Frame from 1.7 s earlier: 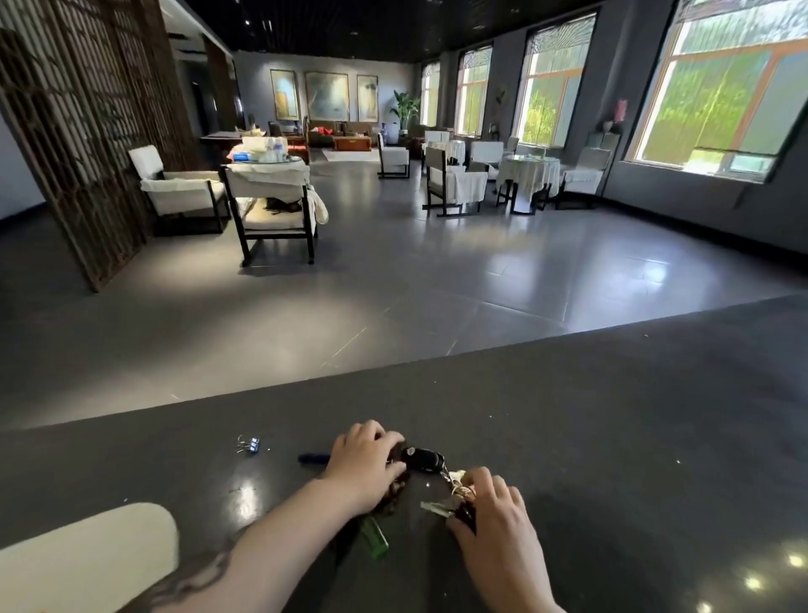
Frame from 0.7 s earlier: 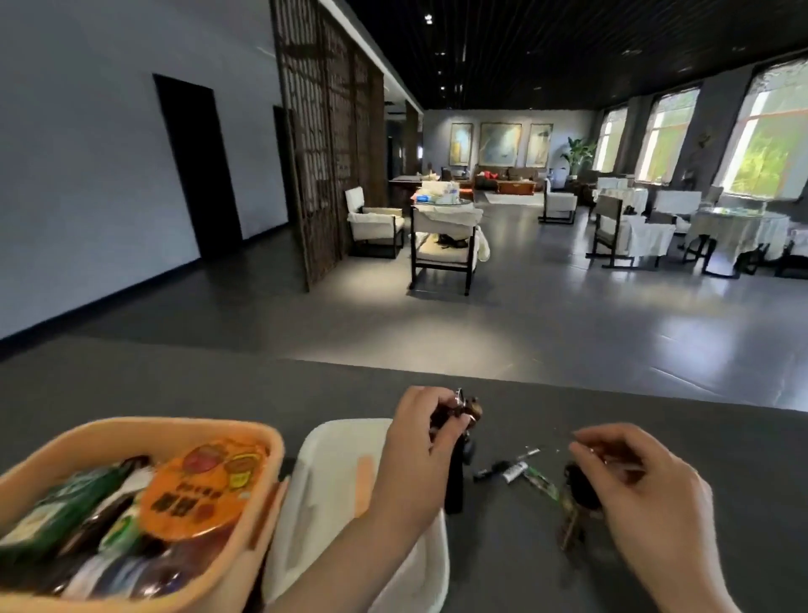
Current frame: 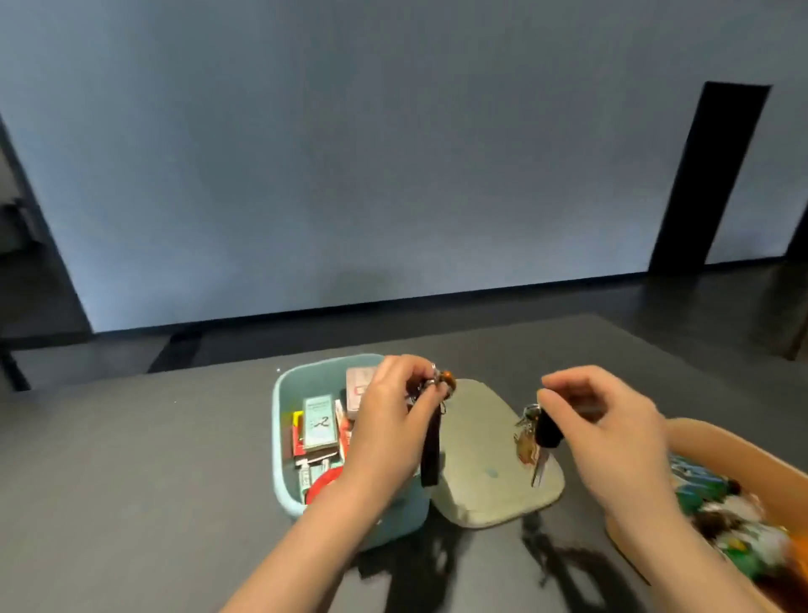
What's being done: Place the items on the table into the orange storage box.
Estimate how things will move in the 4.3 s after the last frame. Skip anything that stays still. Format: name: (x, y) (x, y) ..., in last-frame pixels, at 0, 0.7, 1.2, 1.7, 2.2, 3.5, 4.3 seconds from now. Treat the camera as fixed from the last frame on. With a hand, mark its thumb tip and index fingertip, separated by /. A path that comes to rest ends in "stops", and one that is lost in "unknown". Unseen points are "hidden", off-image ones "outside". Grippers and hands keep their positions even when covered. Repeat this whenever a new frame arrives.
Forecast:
keychain with brown beads and black strap: (436, 402) (382, 437) (374, 448) hidden hidden hidden hidden
bunch of keys with black car fob: (538, 436) (405, 456) hidden hidden hidden hidden hidden
left hand: (445, 384)/(441, 384) (387, 440)/(382, 435) (472, 414)/(479, 411) outside unknown
right hand: (541, 395)/(542, 389) (405, 435)/(401, 431) (513, 445)/(504, 433) outside unknown

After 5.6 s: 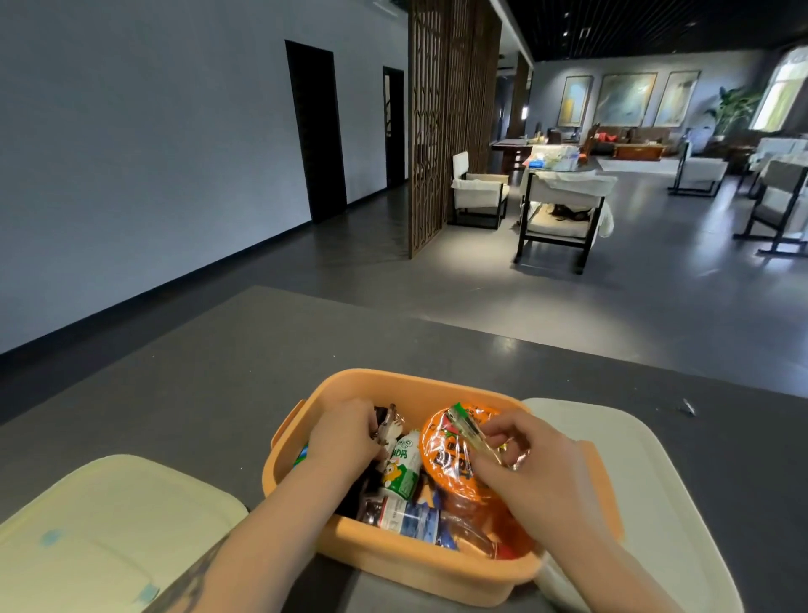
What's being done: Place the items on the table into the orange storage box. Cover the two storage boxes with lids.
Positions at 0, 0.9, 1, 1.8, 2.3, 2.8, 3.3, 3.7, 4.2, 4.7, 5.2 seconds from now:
green lighter: (472, 432) (331, 439) hidden hidden hidden hidden hidden hidden hidden hidden hidden
cream lid with orange handle: (619, 499) (619, 499) (619, 499) (619, 499) (619, 499) (619, 499) (619, 499) (619, 499) (619, 499) (612, 510) (717, 455)
left hand: (386, 446)/(378, 427) (298, 438)/(306, 424) (328, 431)/(335, 419) (695, 466)/(702, 458) (663, 489)/(660, 480) (675, 525)/(672, 511) (458, 482)/(457, 462) (378, 481)/(385, 463) (560, 479)/(565, 458) (557, 484)/(560, 462) (471, 451)/(478, 431)
right hand: (467, 458)/(478, 439) (344, 433)/(353, 423) (372, 435)/(376, 422) (801, 509)/(801, 492) (686, 410)/(684, 396) (692, 409)/(707, 411) (440, 437)/(456, 434) (400, 441)/(409, 428) (617, 501)/(625, 484) (602, 484)/(624, 487) (681, 415)/(701, 417)

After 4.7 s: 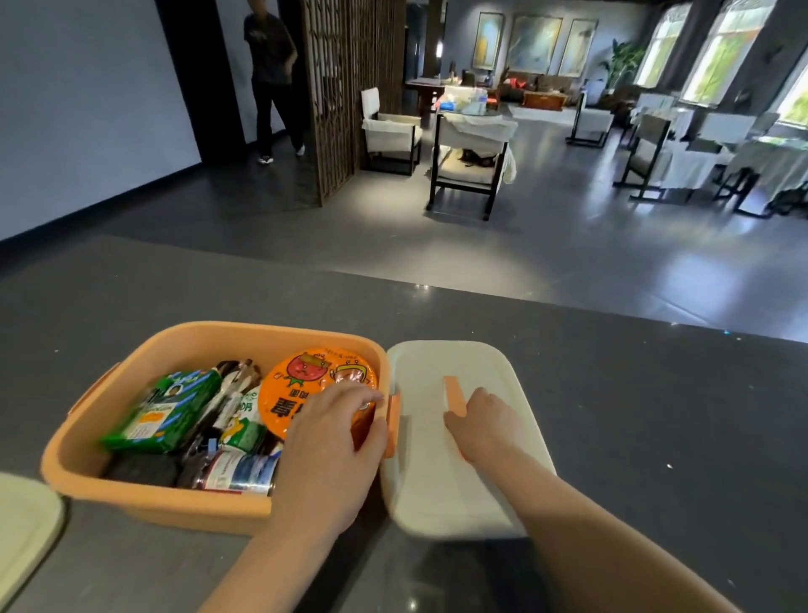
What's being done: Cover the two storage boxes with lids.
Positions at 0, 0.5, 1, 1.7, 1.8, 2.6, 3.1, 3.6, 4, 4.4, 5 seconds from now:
orange storage box: (225, 423) (225, 423) (225, 423) (225, 423) (225, 423) (225, 423) (232, 486) (457, 529) (528, 546) stops
cream lid with orange handle: (461, 430) (523, 370) (261, 390) (250, 408) (250, 408) (225, 409) (231, 412) (467, 453) (543, 475) stops
left hand: (383, 416)/(389, 395) (290, 396)/(292, 374) (78, 371)/(67, 346) (99, 399)/(116, 365) (126, 391)/(139, 355) (327, 402)/(336, 361) (203, 373)/(197, 340) (331, 465)/(309, 424) (415, 447)/(389, 412) (420, 449)/(397, 398) outside/(237, 559)
right hand: (452, 409)/(473, 408) (499, 337)/(515, 338) (247, 368)/(259, 351) (237, 388)/(248, 373) (244, 397)/(252, 372) (348, 418)/(359, 415) (359, 425)/(389, 397) (609, 461)/(603, 432) (509, 461)/(523, 404) (504, 463)/(517, 404) (346, 516)/(383, 435)

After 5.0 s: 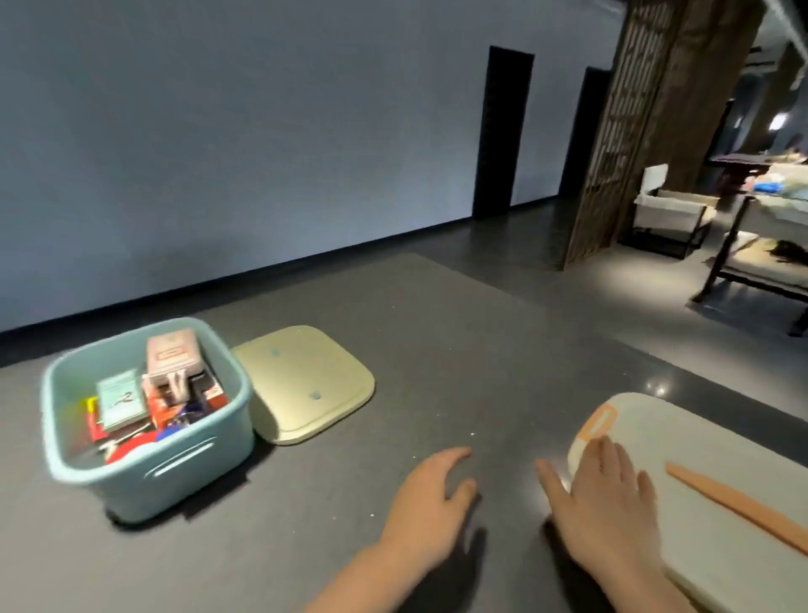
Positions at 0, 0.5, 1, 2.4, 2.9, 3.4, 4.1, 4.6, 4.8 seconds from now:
blue storage box: (149, 417) (149, 417) (148, 409) (10, 419) stops
cream lid with blue handle: (300, 382) (300, 382) (300, 382) (297, 378) (235, 278) outside (24, 381) (35, 384) (45, 390)
left hand: (472, 478)/(469, 442) (166, 431)/(172, 406) (102, 392)/(79, 355) (107, 390)/(100, 376) (90, 384)/(76, 367) outside outside outside outside
right hand: (545, 456)/(587, 429) (247, 432)/(269, 397) (180, 430)/(255, 386) (267, 445)/(277, 421) (287, 294)/(290, 295) (51, 233)/(50, 240) (122, 342)/(171, 315) (140, 373)/(190, 332) (141, 392)/(198, 347)

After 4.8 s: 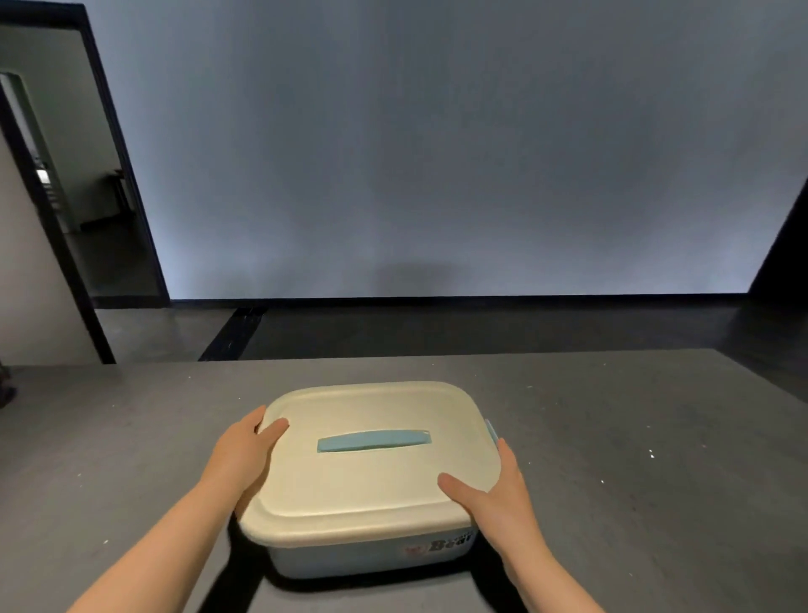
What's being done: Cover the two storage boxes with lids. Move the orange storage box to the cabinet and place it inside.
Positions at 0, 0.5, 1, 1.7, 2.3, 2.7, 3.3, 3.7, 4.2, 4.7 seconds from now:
left hand: (281, 418)/(272, 410) (430, 452)/(422, 414) (429, 450)/(422, 417) (283, 466)/(261, 451) (276, 462)/(253, 437) (285, 460)/(266, 421) (354, 480)/(360, 450) outside/(766, 612) unknown
right hand: (439, 479)/(491, 435) (452, 461)/(491, 438) (466, 456)/(475, 438) (332, 473)/(327, 433) (331, 475)/(330, 433) (334, 475)/(336, 432) (416, 493)/(413, 453) outside unknown

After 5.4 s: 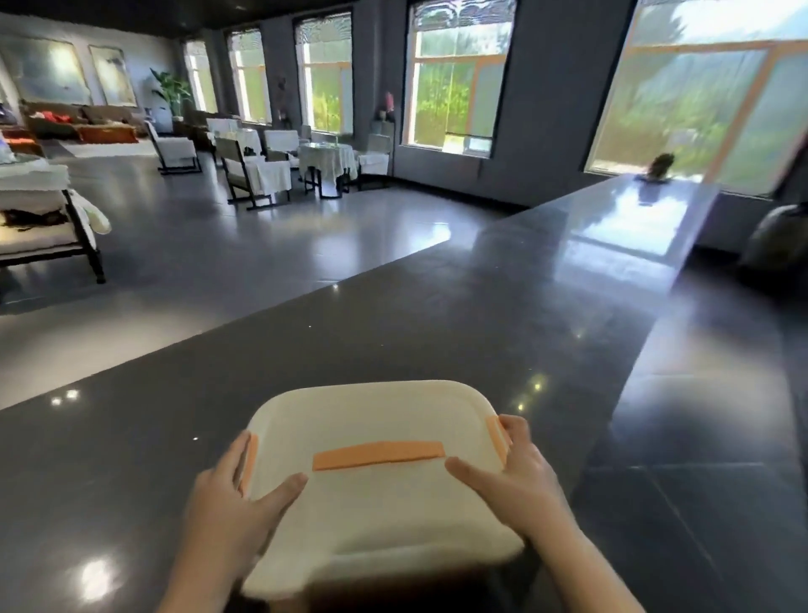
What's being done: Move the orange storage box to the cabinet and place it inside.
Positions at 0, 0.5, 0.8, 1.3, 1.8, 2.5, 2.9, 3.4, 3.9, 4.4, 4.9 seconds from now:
orange storage box: (385, 543) (691, 507) (795, 468) (797, 375) outside (802, 277) outside outside outside outside outside
cream lid with orange handle: (379, 470) (704, 446) outside outside outside outside outside outside outside outside outside
left hand: (310, 479)/(254, 429) (632, 426)/(575, 371) (734, 389)/(676, 343) (769, 318)/(725, 293) outside/(773, 272) (789, 241)/(763, 235) (799, 240)/(783, 231) (807, 227)/(790, 220) outside outside outside
right hand: (450, 458)/(492, 418) (795, 467)/outside outside outside outside outside outside outside outside outside outside

